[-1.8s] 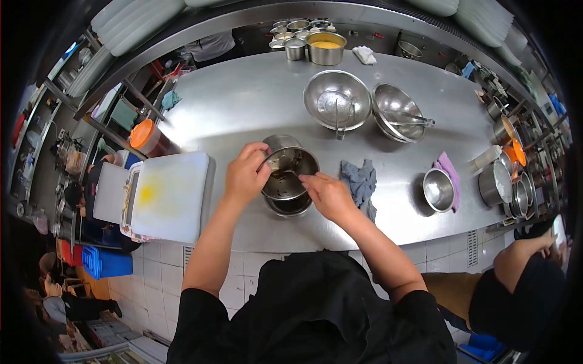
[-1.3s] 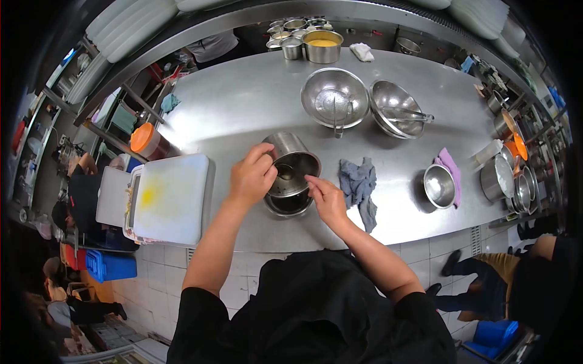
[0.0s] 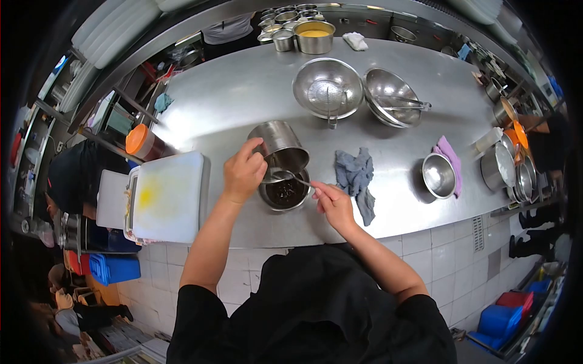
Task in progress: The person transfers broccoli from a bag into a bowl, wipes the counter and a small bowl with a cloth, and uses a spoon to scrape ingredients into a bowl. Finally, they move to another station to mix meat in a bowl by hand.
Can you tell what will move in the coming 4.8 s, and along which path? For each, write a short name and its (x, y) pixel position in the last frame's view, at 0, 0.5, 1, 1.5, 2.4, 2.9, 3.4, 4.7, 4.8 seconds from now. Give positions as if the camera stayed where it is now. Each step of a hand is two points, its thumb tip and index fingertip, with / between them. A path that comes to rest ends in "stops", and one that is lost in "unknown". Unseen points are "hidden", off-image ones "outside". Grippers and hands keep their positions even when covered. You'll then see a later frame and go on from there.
steel cylindrical pot: (281, 151) (281, 152) (270, 153) (261, 153) (255, 136) stops
metal spoon: (298, 180) (298, 179) (294, 167) (271, 150) (256, 134) hidden hidden hidden hidden
gray-blue cloth: (355, 179) (355, 179) (355, 179) (355, 179) (355, 179) (369, 182) (413, 208) hidden hidden
left hand: (263, 158)/(257, 161) (264, 156)/(258, 160) (247, 150)/(242, 151) (238, 151)/(236, 157) (219, 143)/(226, 147) (367, 191)/(367, 170) (402, 204)/(398, 191) (475, 229)/(471, 227) (465, 228)/(461, 226)
right hand: (316, 189)/(311, 181) (316, 192)/(309, 180) (321, 187)/(314, 174) (289, 154)/(279, 144) (355, 215)/(357, 207) (387, 255)/(387, 250) (426, 286)/(424, 285) (486, 267)/(483, 269) (497, 260)/(494, 261)

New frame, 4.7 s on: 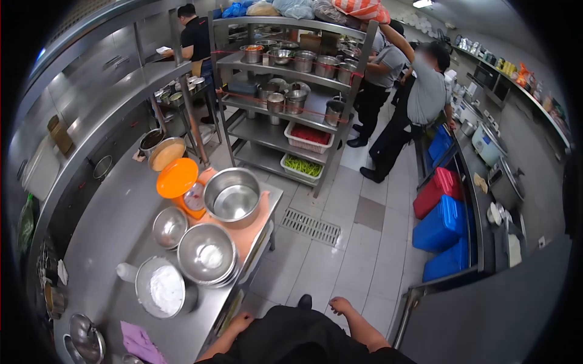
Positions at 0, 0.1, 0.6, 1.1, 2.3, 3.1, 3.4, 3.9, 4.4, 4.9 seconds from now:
steel cylindrical pot: hidden hidden hidden hidden hidden (293, 103) (276, 153) (317, 324) outside outside
metal spoon: hidden hidden hidden hidden hidden hidden (291, 157) (291, 157) (291, 157) outside
left hand: (252, 316)/(251, 313) (249, 319)/(246, 318) (263, 292)/(263, 294) (263, 244)/(264, 247) (275, 247)/(276, 250) (289, 260)/(289, 263) (279, 254)/(278, 255) (314, 349)/(297, 354) outside outside
right hand: (328, 301)/(329, 303) (334, 278)/(334, 280) (314, 227)/(313, 226) (312, 130)/(312, 133) (321, 98)/(320, 100) (303, 97)/(307, 100) (275, 135)/(278, 132) (296, 332)/(286, 329) outside outside

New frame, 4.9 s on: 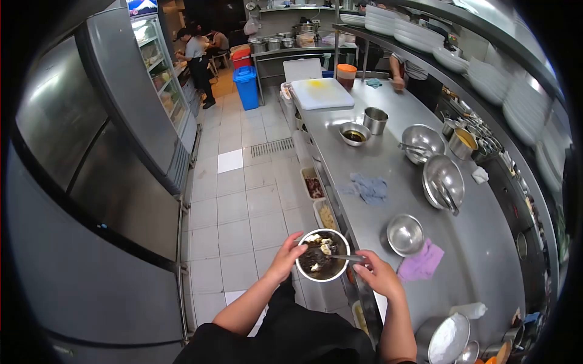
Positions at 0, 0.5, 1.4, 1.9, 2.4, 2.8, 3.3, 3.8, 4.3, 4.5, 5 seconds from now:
steel cylindrical pot: (322, 255) (342, 195) (397, 219) (413, 214) (415, 216) (413, 218) (411, 215) (417, 214) (420, 215) (421, 216) (421, 220)
metal spoon: (344, 258) (344, 209) (397, 220) (414, 215) (423, 205) (421, 200) (411, 203) (428, 209) (422, 220) (418, 219) (428, 210)
left hand: (304, 244)/(303, 231) (331, 185)/(332, 175) (392, 195)/(395, 197) (412, 190)/(416, 196) (415, 192)/(418, 201) (415, 193)/(418, 202) (414, 190)/(421, 200) (422, 192)/(428, 198) (426, 197)/(431, 196) (425, 196)/(431, 197) (429, 202)/(433, 200)
right hand: (357, 264)/(359, 256) (347, 214)/(349, 213) (400, 233)/(402, 229) (413, 226)/(416, 221) (423, 216)/(428, 211) (422, 217)/(427, 212) (413, 216)/(418, 206) (419, 225)/(427, 214) (418, 233)/(424, 228) (416, 234)/(420, 230) (425, 223)/(431, 216)

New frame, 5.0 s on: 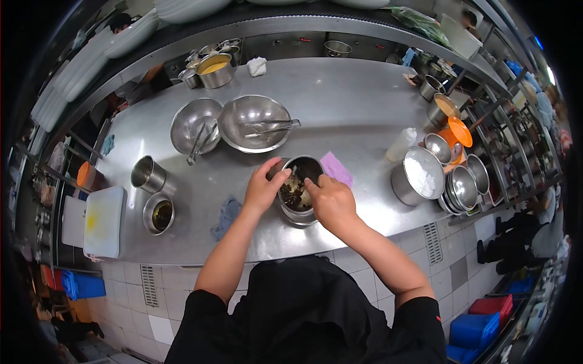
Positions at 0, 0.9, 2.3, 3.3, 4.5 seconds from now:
steel cylindrical pot: (302, 186) (296, 187) (296, 184) (303, 186) (320, 174)
metal spoon: (300, 179) (306, 192) (293, 192) (306, 195) (323, 195)
left hand: (285, 169)/(279, 157) (275, 178)/(280, 164) (271, 169)/(281, 166) (288, 170)/(289, 157) (307, 169)/(312, 154)
right hand: (315, 190)/(309, 178) (320, 204)/(315, 193) (310, 207)/(303, 192) (325, 203)/(315, 193) (339, 203)/(334, 196)

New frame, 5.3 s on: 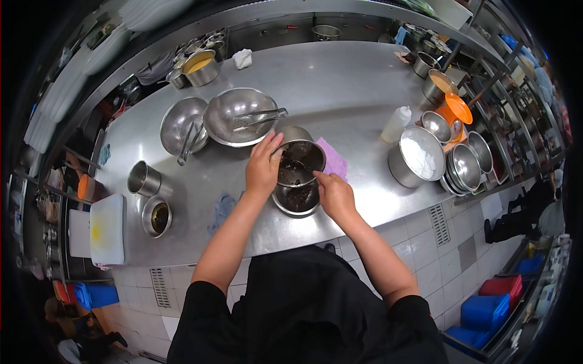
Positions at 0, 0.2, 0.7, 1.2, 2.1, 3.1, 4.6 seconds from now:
steel cylindrical pot: (298, 159) (299, 160) (302, 162) (298, 160) (303, 161) (293, 144) (185, 242)
metal spoon: (305, 168) (303, 171) (306, 162) (307, 169) (312, 170) (316, 187) (311, 190)
left hand: (282, 149)/(283, 133) (280, 148)/(281, 134) (283, 147)/(284, 134) (279, 146)/(279, 133) (287, 151)/(287, 136) (278, 144)/(279, 126) (164, 241)/(171, 239)
right hand: (321, 182)/(316, 171) (319, 184)/(315, 175) (323, 176)/(315, 164) (325, 180)/(318, 169) (329, 182)/(322, 172) (334, 200)/(329, 192) (277, 192)/(274, 184)

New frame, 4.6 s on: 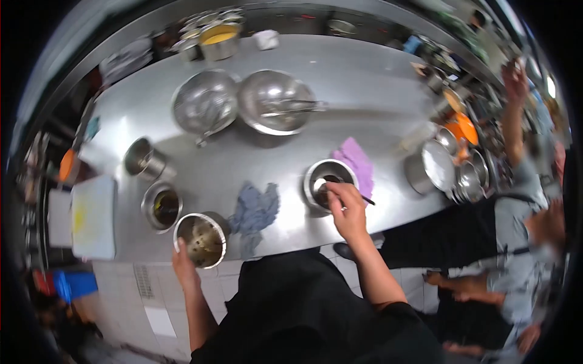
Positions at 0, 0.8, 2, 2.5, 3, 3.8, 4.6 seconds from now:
steel cylindrical pot: (201, 239) (208, 207) (104, 190) (129, 150) (124, 154) (119, 158) (119, 218)
small steel bowl: (328, 184) (328, 184) (210, 180) stops
metal spoon: (351, 190) (351, 191) (351, 191) (217, 158) (216, 173) (234, 168) (236, 176)
left hand: (177, 238)/(183, 235) (176, 211)/(189, 210) (92, 213)/(98, 213) (114, 162)/(119, 163) (109, 169)/(114, 169) (103, 178)/(108, 177) (137, 226)/(145, 230)
right hand: (332, 192)/(330, 183) (312, 227)/(312, 229) (230, 172)/(235, 175) (220, 144)/(224, 144) (216, 173)/(214, 168) (239, 164)/(235, 164) (247, 179)/(246, 176)

